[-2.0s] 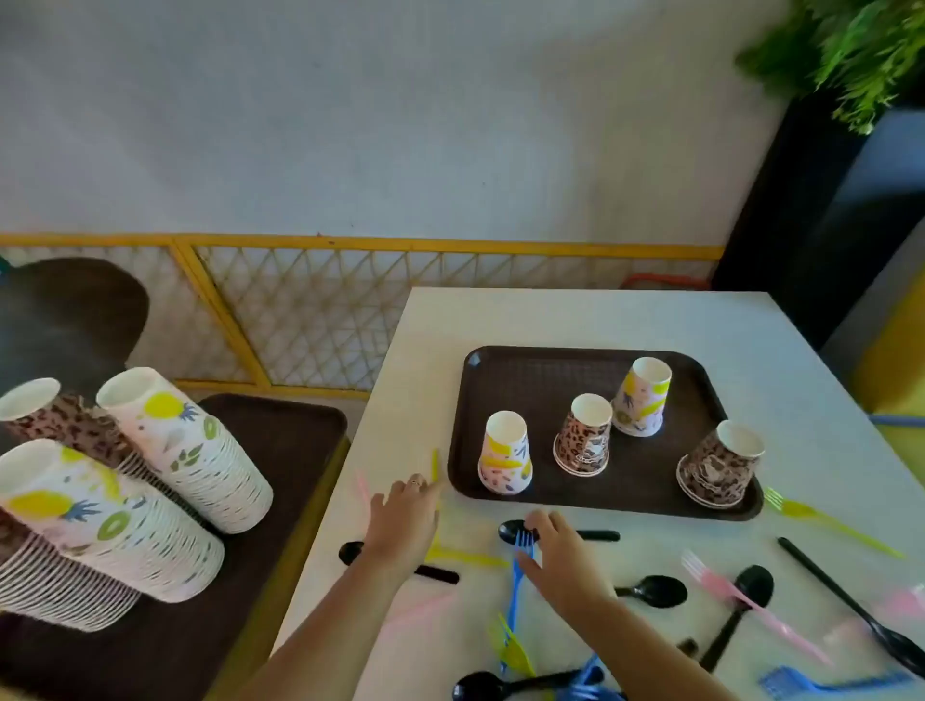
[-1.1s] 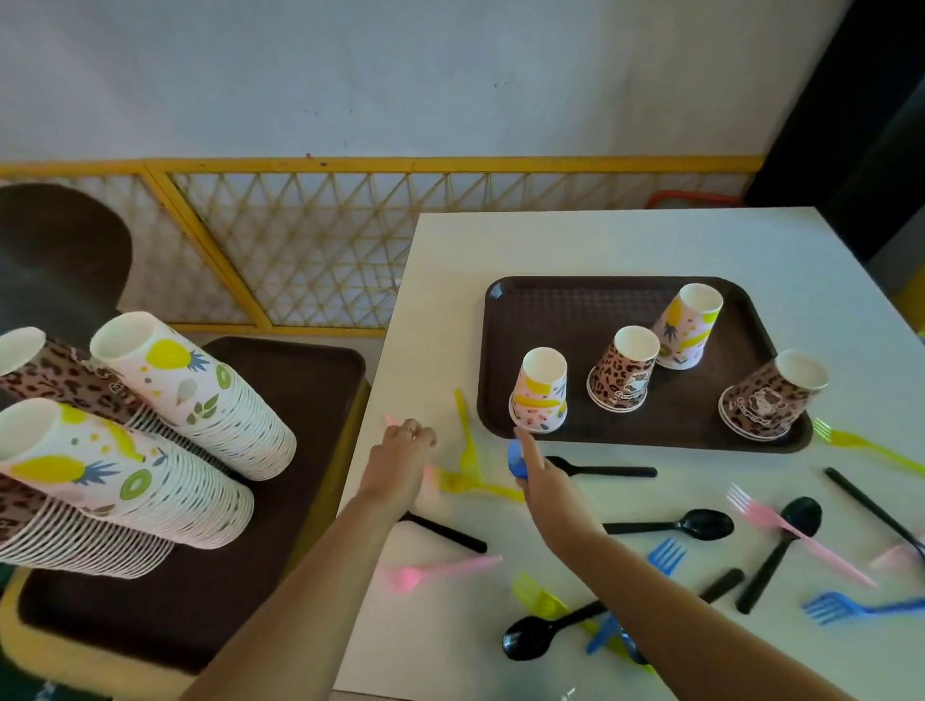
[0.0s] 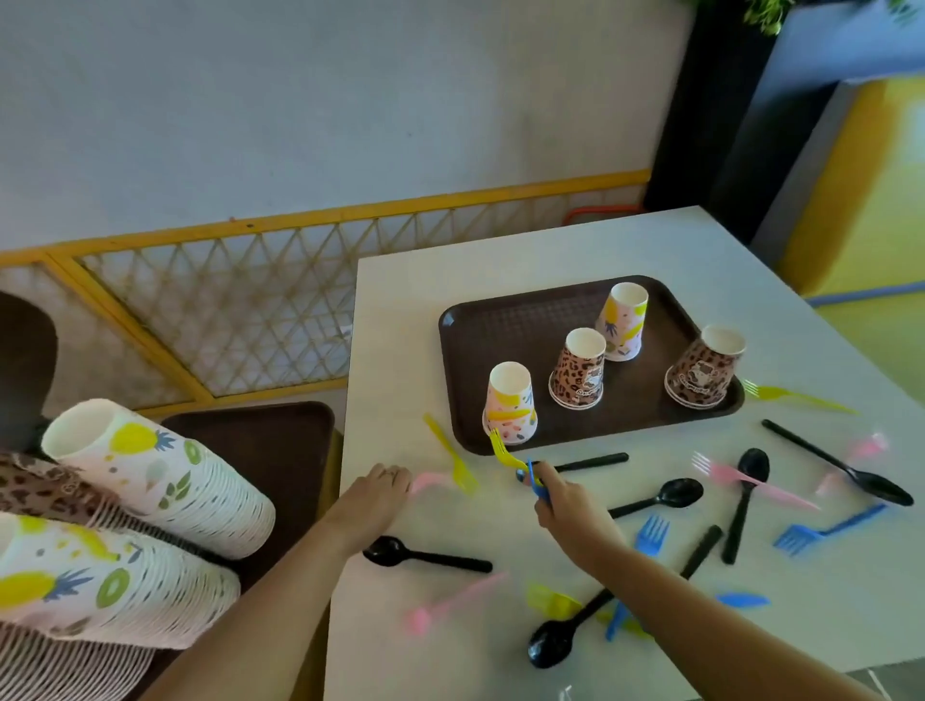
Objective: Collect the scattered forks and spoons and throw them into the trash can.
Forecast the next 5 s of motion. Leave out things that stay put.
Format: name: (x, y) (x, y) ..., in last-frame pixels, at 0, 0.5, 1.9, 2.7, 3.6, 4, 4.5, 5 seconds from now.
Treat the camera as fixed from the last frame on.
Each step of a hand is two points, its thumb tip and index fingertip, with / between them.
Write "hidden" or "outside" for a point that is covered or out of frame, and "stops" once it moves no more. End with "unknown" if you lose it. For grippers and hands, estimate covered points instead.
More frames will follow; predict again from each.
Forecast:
pink plastic fork: (426, 481) (444, 483) hidden (196, 560) hidden hidden hidden hidden
yellow plastic fork: (449, 452) (418, 444) (384, 474) (262, 503) hidden hidden hidden hidden
yellow plastic fork: (507, 455) (479, 484) hidden hidden hidden hidden hidden hidden
blue plastic fork: (538, 484) (546, 502) (405, 501) (318, 538) (465, 481) (468, 471) (456, 476) (462, 470)
black plastic spoon: (426, 556) (426, 556) (426, 556) (418, 514) (506, 507) (510, 495) (497, 510) (499, 501)
pink plastic fork: (454, 603) (454, 603) (454, 603) (422, 527) (473, 476) (472, 462) (463, 469) (468, 462)
black plastic spoon: (653, 500) (653, 500) (653, 500) (653, 500) (653, 500) (632, 503) (606, 488) (625, 469)
left hand: (368, 525)/(393, 500) (456, 472)/(450, 458) (420, 480)/(441, 491) (331, 501)/(334, 528) (491, 469)/(515, 488) (487, 455)/(511, 482) (480, 465)/(495, 491) (482, 456)/(502, 492)
right hand: (541, 494)/(534, 478) (543, 507)/(534, 487) (450, 534)/(427, 503) (451, 540)/(443, 523) (534, 501)/(528, 493) (629, 517)/(622, 486) (621, 486)/(614, 482) (621, 443)/(615, 456)

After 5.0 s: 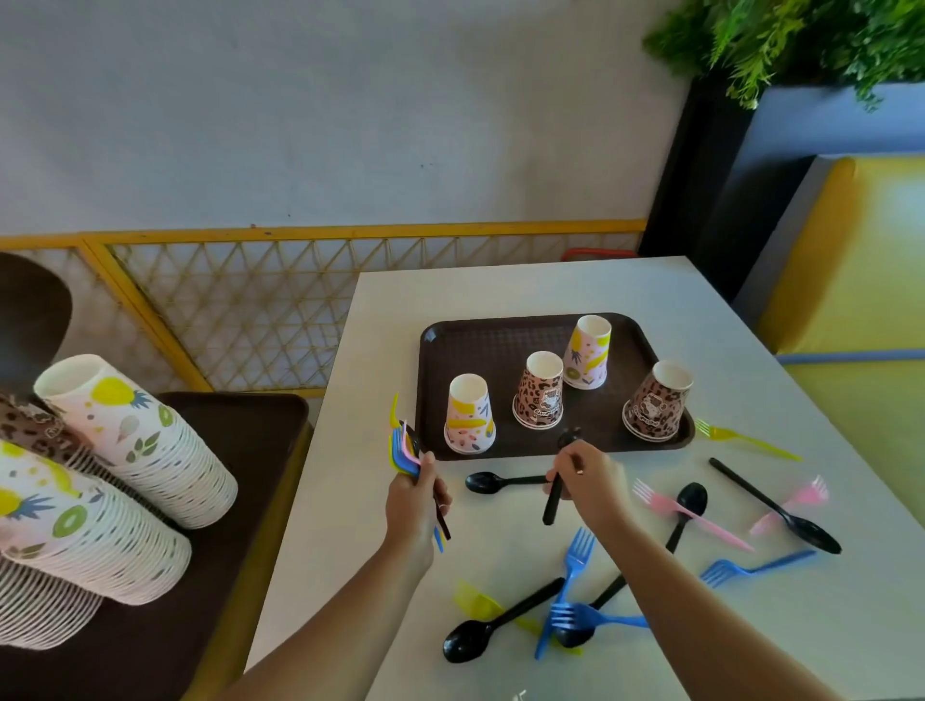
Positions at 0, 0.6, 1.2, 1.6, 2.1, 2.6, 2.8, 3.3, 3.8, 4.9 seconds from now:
blue plastic fork: (406, 463) (408, 491) (404, 524) (419, 526) (412, 508) (414, 505) (413, 510) (383, 524) (373, 523) hidden
black plastic spoon: (431, 491) (431, 508) (429, 537) hidden hidden hidden hidden hidden hidden hidden
pink plastic fork: (410, 454) (417, 477) (410, 512) hidden hidden hidden hidden hidden hidden hidden
black plastic spoon: (515, 481) (511, 481) (476, 454) hidden hidden hidden hidden hidden hidden hidden
black plastic spoon: (558, 480) (515, 462) (490, 455) hidden hidden hidden hidden hidden hidden hidden
blue plastic fork: (600, 619) (600, 619) (600, 619) (600, 619) (597, 625) (605, 550) (566, 538) (538, 494) (479, 580) hidden
blue plastic fork: (565, 588) (565, 588) (565, 588) (565, 588) (565, 588) (565, 588) (551, 590) (563, 539) (499, 580) (504, 504)
black plastic spoon: (500, 620) (500, 620) (500, 620) (500, 620) (500, 620) (500, 620) (500, 620) (500, 620) (500, 617) (458, 483)
yellow plastic fork: (513, 616) (513, 616) (513, 616) (513, 616) (513, 616) (513, 616) (513, 616) (513, 616) (493, 604) hidden
left hand: (429, 454)/(441, 488) (429, 476)/(438, 489) (437, 503)/(439, 530) (467, 503)/(471, 526) (450, 502)/(455, 519) (451, 503)/(455, 526) (451, 506)/(453, 533) (421, 520)/(425, 551) (415, 516)/(414, 547) (492, 478)/(499, 495)
right hand: (562, 458)/(554, 469) (531, 485)/(525, 454) (499, 474)/(502, 481) (453, 542)/(445, 534) (605, 609)/(596, 575) (620, 563)/(622, 572) (557, 548)/(597, 544) (552, 517)/(567, 499) (510, 623)/(505, 565) (490, 500)/(487, 503)

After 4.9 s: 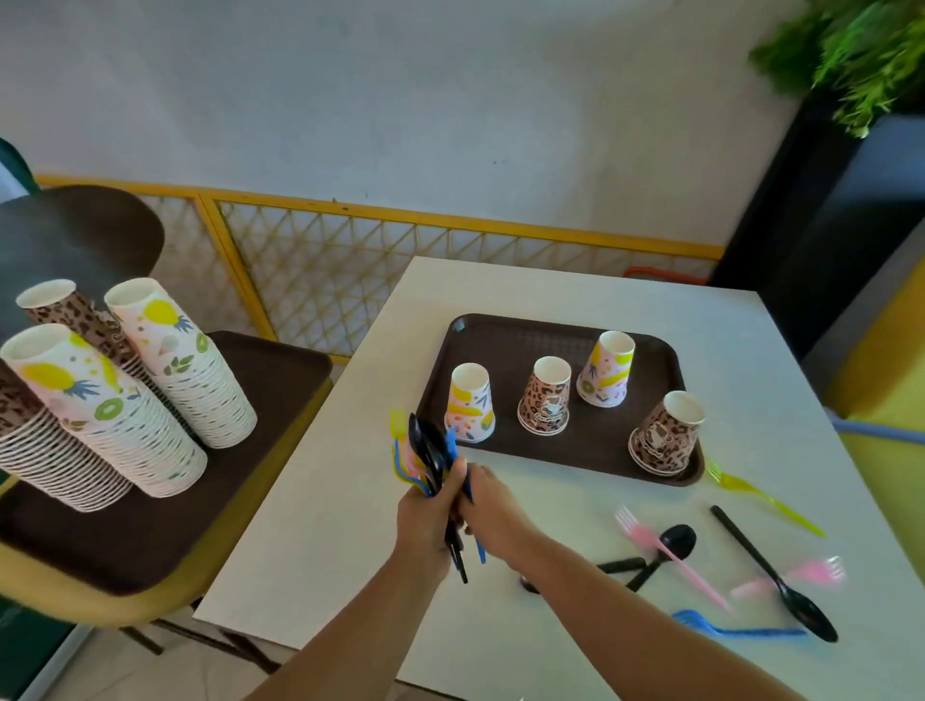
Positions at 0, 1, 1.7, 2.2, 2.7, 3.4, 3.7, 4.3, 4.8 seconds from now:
blue plastic fork: (464, 489) (482, 523) (500, 543) (528, 540) (527, 543) (639, 559) (681, 568) (682, 568) (696, 568)
yellow plastic fork: hidden (495, 542) (510, 564) (536, 561) (533, 562) hidden hidden hidden hidden
black plastic spoon: (600, 568) (548, 567) (672, 520) (665, 514) (638, 498) (695, 569) hidden hidden hidden
black plastic spoon: (659, 558) (659, 558) (659, 558) (629, 573) (634, 540) (714, 590) (687, 636) (795, 574) (768, 562)
pink plastic fork: (668, 554) (668, 554) (654, 547) (654, 502) (623, 485) (661, 544) (646, 611) (745, 548) (723, 560)
blue plastic fork: (737, 630) (737, 630) (737, 630) (737, 630) (737, 630) (737, 630) (666, 641) (704, 591) (734, 552)
black plastic spoon: (775, 578) (775, 578) (775, 578) (775, 578) (775, 578) (775, 578) (775, 578) (775, 578) (748, 595)
left hand: (463, 463)/(467, 481) (491, 470)/(491, 491) (516, 494)/(506, 526) (545, 498)/(534, 528) (549, 494)/(536, 527) (620, 498)/(620, 528) (641, 502)/(646, 537) (623, 500)/(635, 532) (634, 502)/(648, 530)
right hand: (458, 484)/(455, 486) (550, 557)/(544, 539) (682, 566)/(677, 542) (663, 535)/(667, 524) (639, 526)/(652, 502) (696, 611)/(703, 579) (693, 639)/(680, 605) (757, 565)/(751, 544) (753, 534)/(720, 536)

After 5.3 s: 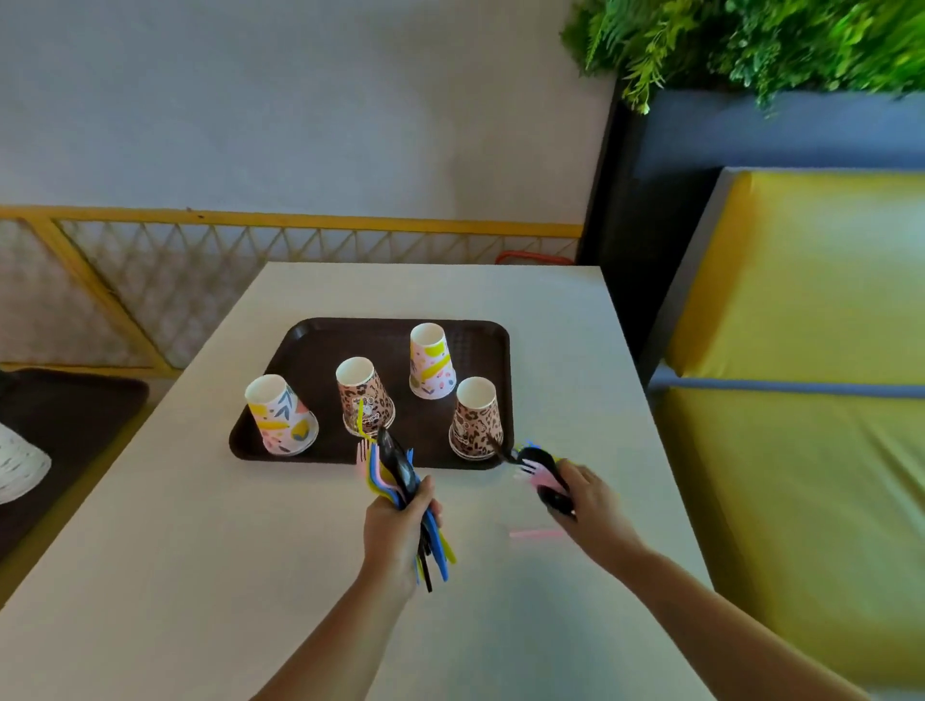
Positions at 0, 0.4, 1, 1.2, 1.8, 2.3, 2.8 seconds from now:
blue plastic fork: (435, 536) (424, 523) (380, 511) (383, 504) (415, 489) (430, 505) (444, 538)
black plastic spoon: (558, 500) (627, 513) (623, 504) (625, 513) (581, 442) (552, 461) (580, 480)
pink plastic fork: (541, 474) hidden hidden hidden (582, 441) (547, 449) (582, 464)
blue plastic fork: (530, 449) hidden hidden hidden hidden (529, 417) (565, 429)
black plastic spoon: (509, 455) (605, 492) (601, 493) (602, 498) (568, 421) (521, 436) (557, 433)
yellow plastic fork: (555, 464) (555, 464) (555, 464) (555, 464) (555, 464) (526, 454) (555, 450)
left hand: (430, 479)/(434, 503) (437, 465)/(428, 498) (407, 457)/(391, 488) (409, 452)/(395, 478) (433, 433)/(426, 459) (436, 448)/(434, 479) (447, 481)/(450, 494)
right hand: (537, 491)/(550, 486) (571, 512)/(608, 513) (569, 524)/(606, 535) (579, 541)/(602, 545) (566, 474)/(576, 459) (540, 469)/(548, 456) (572, 478)/(561, 472)

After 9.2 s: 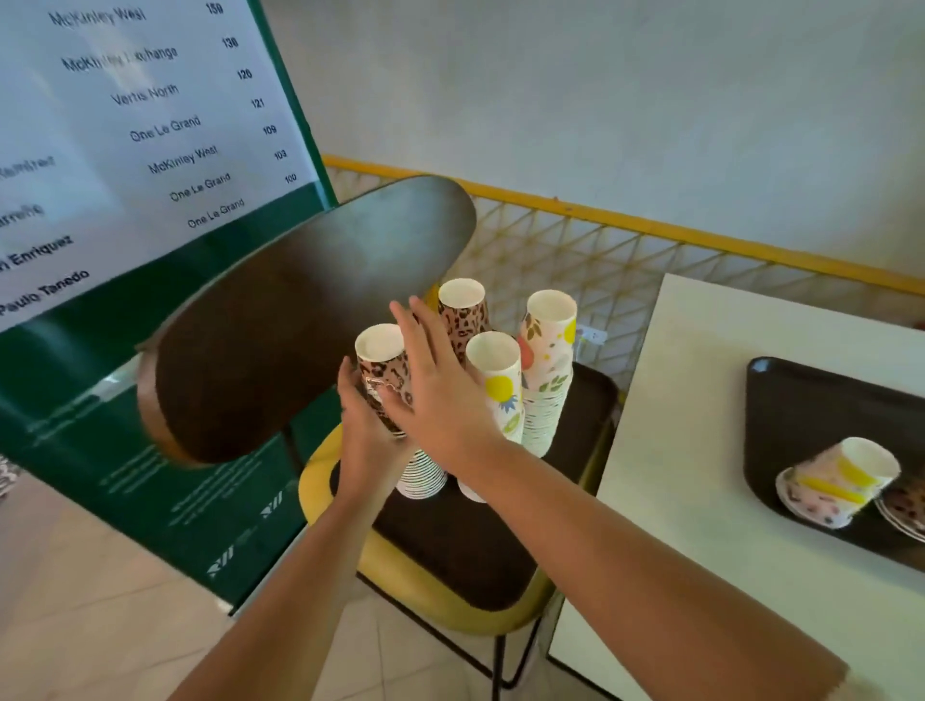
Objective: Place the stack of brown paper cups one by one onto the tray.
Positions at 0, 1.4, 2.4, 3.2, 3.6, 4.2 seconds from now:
stack of brown leopard-print paper cups: (400, 412) (527, 494) outside outside outside outside
left hand: (439, 414)/(352, 349) (534, 567)/(514, 490) outside outside outside outside
right hand: (382, 376)/(396, 294) (540, 491)/(622, 389) outside outside outside outside

